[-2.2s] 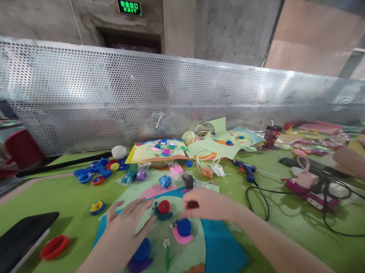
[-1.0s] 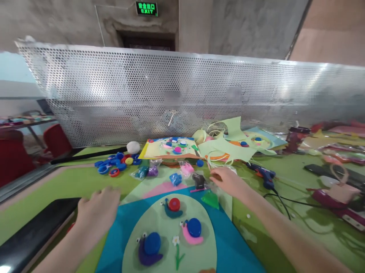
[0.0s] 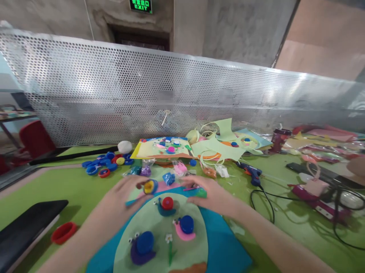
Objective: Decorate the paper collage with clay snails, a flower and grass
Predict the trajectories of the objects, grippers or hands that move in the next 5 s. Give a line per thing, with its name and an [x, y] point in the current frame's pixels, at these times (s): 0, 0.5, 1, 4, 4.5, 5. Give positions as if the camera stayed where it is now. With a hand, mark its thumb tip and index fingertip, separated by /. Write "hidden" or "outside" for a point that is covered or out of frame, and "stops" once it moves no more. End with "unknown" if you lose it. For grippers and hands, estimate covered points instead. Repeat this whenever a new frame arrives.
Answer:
blue bottle cap with yellow clay: [150, 187] [181, 224] [181, 223] [113, 209] stops
left hand: [147, 193]/[146, 182] [162, 239]/[178, 229] unknown
right hand: [186, 201]/[180, 181] [181, 255]/[176, 220] [176, 249]/[177, 217] [190, 176]/[188, 174] [198, 161]/[199, 152] [207, 160]/[208, 156]

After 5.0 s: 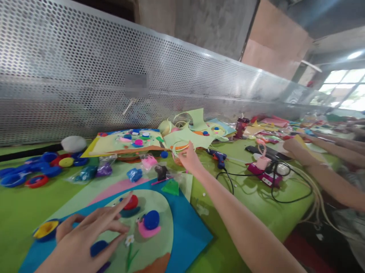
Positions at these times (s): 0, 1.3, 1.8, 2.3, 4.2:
left hand: [117, 228]/[127, 207] [109, 244]/[136, 210] [107, 248]/[135, 214] [106, 249]/[142, 219] unknown
right hand: [176, 151]/[179, 147] [172, 159]/[173, 143] [172, 160]/[173, 144] [171, 161]/[172, 145] [166, 170]/[166, 169]

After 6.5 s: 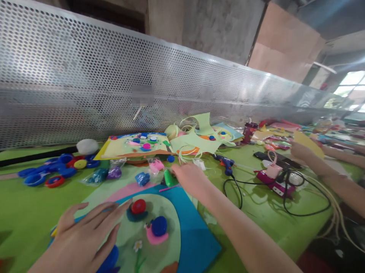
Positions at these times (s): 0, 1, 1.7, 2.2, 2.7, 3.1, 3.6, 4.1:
bag of bright green clay: [169, 178] [177, 184] [177, 184] [177, 184] [177, 184] [177, 184] [174, 181] [117, 228]
right hand: [178, 174]/[175, 173] [152, 208]/[136, 203] [154, 204]/[154, 206] [154, 205]/[163, 207] [166, 182]/[170, 187] [176, 170]/[172, 166] [169, 185]/[184, 173] [129, 209]/[136, 208]

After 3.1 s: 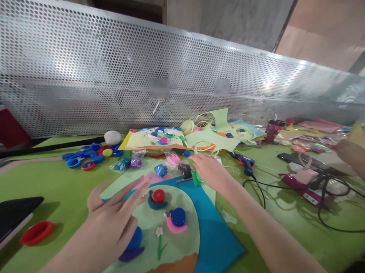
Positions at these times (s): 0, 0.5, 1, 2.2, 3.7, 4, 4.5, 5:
bag of bright green clay: [196, 178] [194, 175] [151, 211] [149, 201] [163, 205] [160, 216] [159, 224] [159, 227]
left hand: [131, 208]/[153, 181] [130, 206]/[149, 182] [155, 247]/[161, 227] [140, 209]/[142, 220] [140, 207]/[142, 206] [140, 208]/[139, 206] [143, 212]/[143, 214] [144, 214]/[141, 205]
right hand: [195, 165]/[191, 160] [188, 178]/[202, 168] [156, 196]/[160, 196] [156, 214]/[161, 199] [156, 222]/[153, 201] [149, 242]/[148, 214] [148, 227]/[151, 226] [150, 217]/[152, 224]

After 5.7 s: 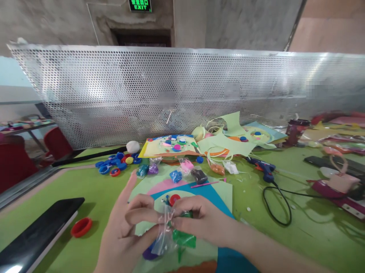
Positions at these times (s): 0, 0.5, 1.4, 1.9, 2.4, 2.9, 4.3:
bag of bright green clay: [180, 234] [203, 177] [215, 177] stops
small piece of green clay: hidden hidden hidden hidden hidden [166, 207] [183, 189]
left hand: [161, 217]/[133, 173] [155, 190]/[145, 172] [170, 204]/[166, 184] [172, 213]/[167, 185] [173, 216]/[165, 186] unknown
right hand: [170, 223]/[173, 233] [197, 167]/[198, 176] [167, 224]/[163, 209] [171, 219]/[164, 217] [173, 219]/[162, 211] [175, 209]/[167, 209] [184, 188]/[180, 187]

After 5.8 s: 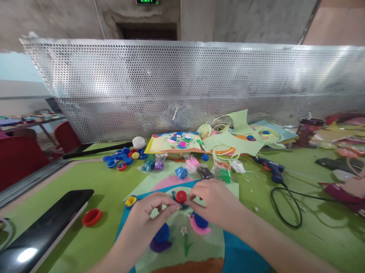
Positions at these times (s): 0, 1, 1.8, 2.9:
left hand: [176, 205]/[177, 211] [182, 222]/[192, 224] [188, 230]/[201, 212] [193, 242]/[199, 219]
right hand: [187, 202]/[192, 204] [182, 227]/[191, 218] [183, 224]/[190, 213] [185, 226]/[189, 214]

